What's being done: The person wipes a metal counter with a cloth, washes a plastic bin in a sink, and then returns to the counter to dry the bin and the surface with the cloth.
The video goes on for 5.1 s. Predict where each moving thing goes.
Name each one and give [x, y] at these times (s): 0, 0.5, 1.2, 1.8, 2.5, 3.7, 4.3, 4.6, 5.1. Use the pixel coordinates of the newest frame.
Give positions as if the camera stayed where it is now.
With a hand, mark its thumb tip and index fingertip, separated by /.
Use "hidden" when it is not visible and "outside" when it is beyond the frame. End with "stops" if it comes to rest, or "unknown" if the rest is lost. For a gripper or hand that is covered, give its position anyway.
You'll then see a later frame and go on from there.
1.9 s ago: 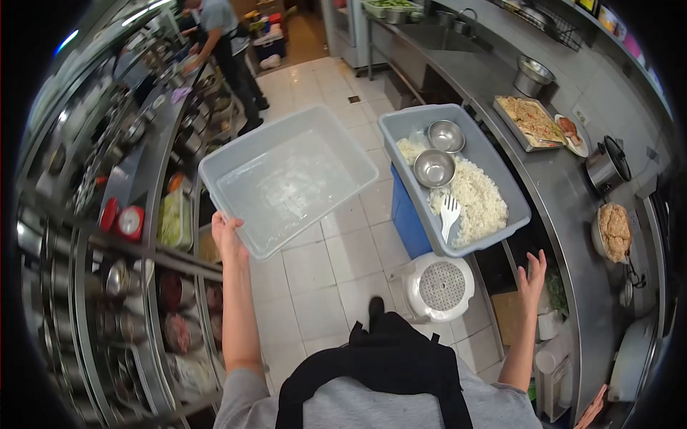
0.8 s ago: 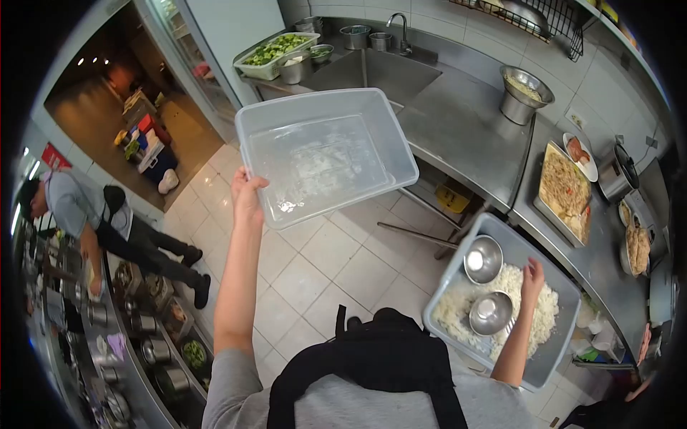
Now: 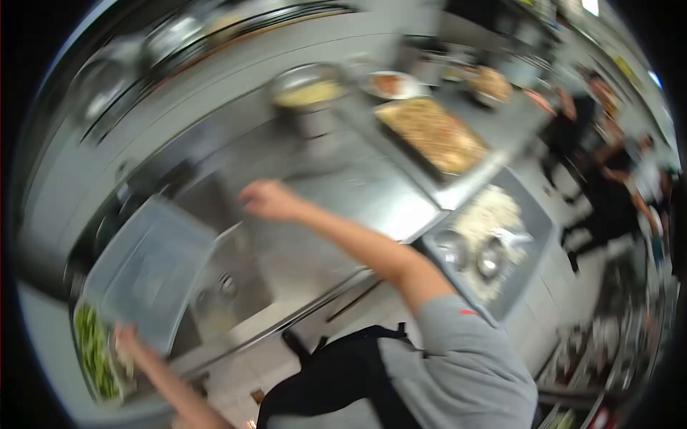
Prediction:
translucent plastic bin: [150, 273] [165, 253] [174, 247] [146, 280] [166, 264] [174, 261] [178, 263] [170, 269] [146, 265]
blue-green sponge: hidden [97, 234] [97, 234] [102, 238] [158, 277] [181, 296] [169, 284] [175, 238] [175, 229]
metal faucet handle: [166, 209] [147, 193] [163, 193] stops
left hand: [132, 325]/[123, 320] [149, 278]/[141, 274] [161, 227]/[160, 219] [152, 281]/[147, 284] [141, 282]/[132, 286] [158, 276]/[148, 275] [159, 273]/[152, 281] [158, 293]/[149, 295] [120, 287]/[111, 289]
right hand: [249, 207]/[244, 197] [157, 185]/[164, 179] [148, 217]/[149, 219] [104, 234]/[102, 231] [157, 275]/[151, 259] [177, 306]/[178, 293] [155, 262]/[154, 267] [178, 225]/[168, 223] [178, 244]/[168, 237]

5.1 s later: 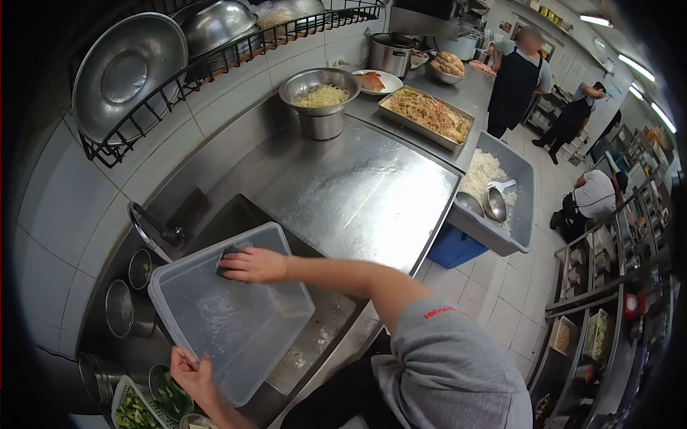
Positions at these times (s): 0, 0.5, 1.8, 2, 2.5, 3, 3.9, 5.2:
translucent plastic bin: [234, 311] [239, 309] [225, 343] [225, 313] [228, 285] [225, 300] [263, 257] [218, 271]
blue-green sponge: [229, 263] [282, 300] [144, 313] [124, 313] stops
left hand: [205, 357]/[192, 367] [215, 344]/[203, 350] [210, 344]/[210, 356] [201, 318]/[197, 328] [200, 264]/[198, 258] [184, 330]/[181, 337] [229, 304]/[234, 304] [202, 266]/[193, 266]
right hand: [246, 277]/[232, 272] [292, 319]/[285, 314] [137, 277]/[135, 279] [174, 272]/[171, 273] [174, 250]/[172, 252] [164, 274]/[167, 273] [265, 219]/[268, 200] [289, 287]/[287, 283]

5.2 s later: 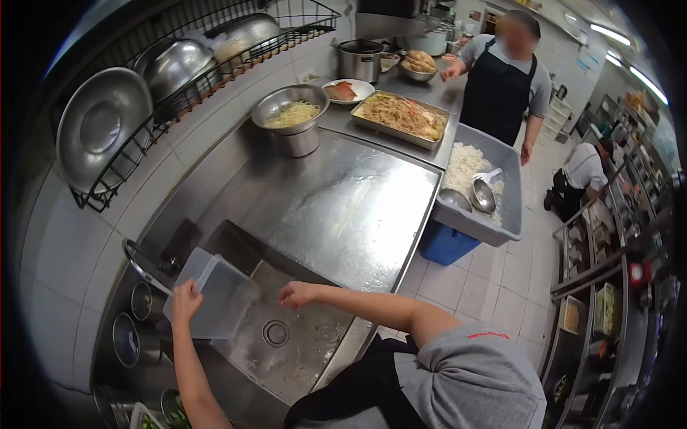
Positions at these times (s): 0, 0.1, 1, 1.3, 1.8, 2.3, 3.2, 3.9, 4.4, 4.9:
translucent plastic bin: [213, 296] [208, 296] [220, 315] [223, 307] [216, 306] [220, 325] [232, 286] [204, 327] [211, 350] [245, 342]
left hand: [198, 293]/[189, 293] [195, 289]/[184, 291] [178, 343]/[180, 350] [178, 313]/[174, 315] [188, 292]/[181, 285] [192, 281]/[198, 276] [193, 304]/[196, 305] [208, 322]/[196, 317] [229, 365]/[222, 360] [251, 379]/[240, 374]
right hand: [281, 305]/[279, 301] [276, 295]/[273, 292] [162, 285]/[166, 284] [165, 284]/[167, 283] [204, 268]/[202, 264] [192, 291]/[190, 287] [282, 285]/[284, 270] [209, 263]/[208, 260] [155, 229]/[158, 239] [430, 239]/[423, 233]

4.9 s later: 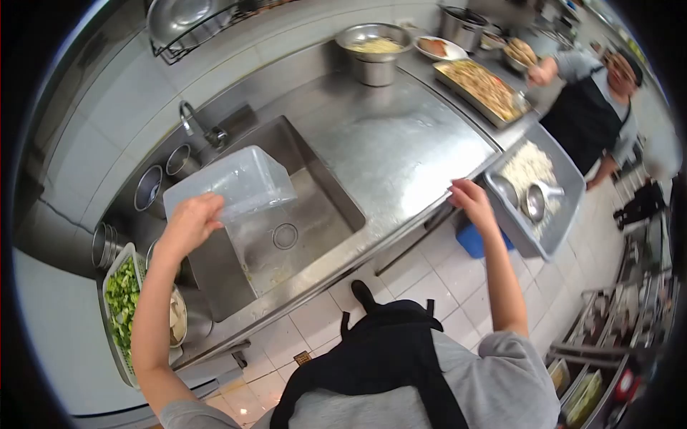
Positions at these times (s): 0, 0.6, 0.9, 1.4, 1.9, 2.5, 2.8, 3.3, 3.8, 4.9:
translucent plastic bin: [231, 189] [370, 252] [393, 253] [397, 256] [493, 300] [559, 291] [594, 216] [623, 154] [606, 122] [591, 105]
left hand: [219, 225]/[211, 212] [322, 262]/[319, 249] [388, 267]/[390, 259] [399, 269]/[403, 265] [491, 297]/[490, 286] [562, 290]/[557, 285] [597, 225]/[595, 222] [624, 160]/[623, 158] [607, 125]/[606, 123] [592, 107]/[595, 109]
right hand: [453, 192]/[449, 185] [499, 397]/[498, 400] [526, 386]/[524, 387] [583, 320]/[583, 320] [576, 352]/[575, 355] [617, 245]/[616, 244] [623, 252]/[622, 253] [622, 236]/[623, 239] [606, 137]/[604, 136] [568, 73]/[566, 70]

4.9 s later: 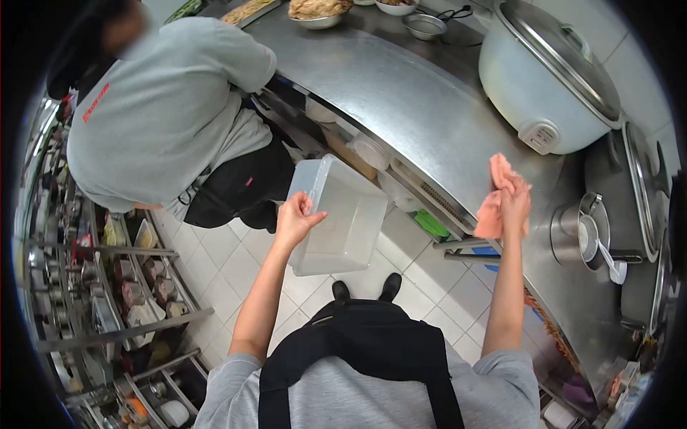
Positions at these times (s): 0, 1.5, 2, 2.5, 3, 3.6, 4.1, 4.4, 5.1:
translucent plastic bin: [336, 217] [370, 239] [263, 196] [228, 153] [222, 108] [213, 65] [190, 40] [237, 31] [303, 47]
pink cloth: [500, 201] [332, 195] [390, 170] [325, 187] [291, 108] [199, 90] [294, 99] [246, 105] [285, 72]
left hand: [323, 215]/[305, 213] [325, 232]/[308, 233] [215, 203]/[203, 201] [178, 162]/[169, 161] [157, 153]/[153, 152] [175, 93]/[164, 98] [172, 63]/[162, 65] [208, 43]/[197, 44] [273, 30]/[261, 35]
right hand: [502, 187]/[503, 173] [316, 229]/[319, 204] [397, 162]/[395, 148] [326, 165]/[312, 161] [296, 103]/[291, 102] [200, 93]/[188, 78] [281, 84]/[285, 80] [227, 85]/[226, 82] [284, 55]/[299, 48]

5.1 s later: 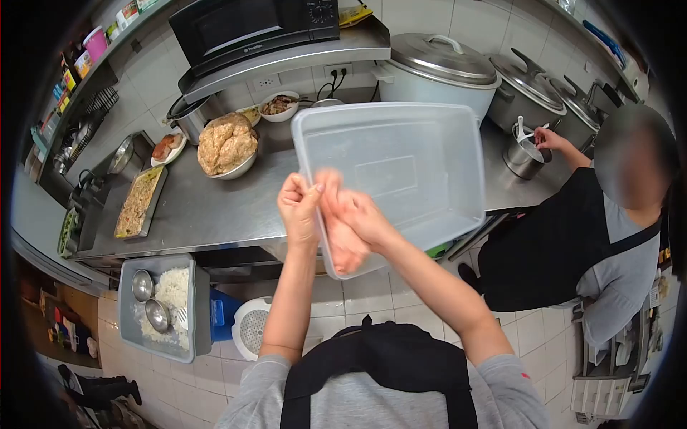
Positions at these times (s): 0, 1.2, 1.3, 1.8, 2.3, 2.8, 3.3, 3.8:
translucent plastic bin: [391, 184] [459, 211] [487, 190] [423, 157] [380, 244] [393, 280] [359, 254] [354, 241]
pink cloth: [341, 223] [494, 152] [448, 156] [387, 261] [558, 243] [427, 211] [429, 255] [470, 226]
left hand: [322, 182]/[304, 195] [329, 220]/[321, 227] [345, 213]/[334, 226] [324, 201]/[323, 199] [321, 246]/[306, 240] [373, 271]/[369, 264] [317, 248]/[309, 245] [253, 233]/[247, 225]
right hand: [340, 205]/[332, 192] [497, 169]/[484, 153] [467, 153]/[450, 138] [403, 248]/[389, 238] [555, 246]/[543, 238] [428, 210]/[418, 198] [440, 250]/[431, 239] [481, 213]/[469, 196]

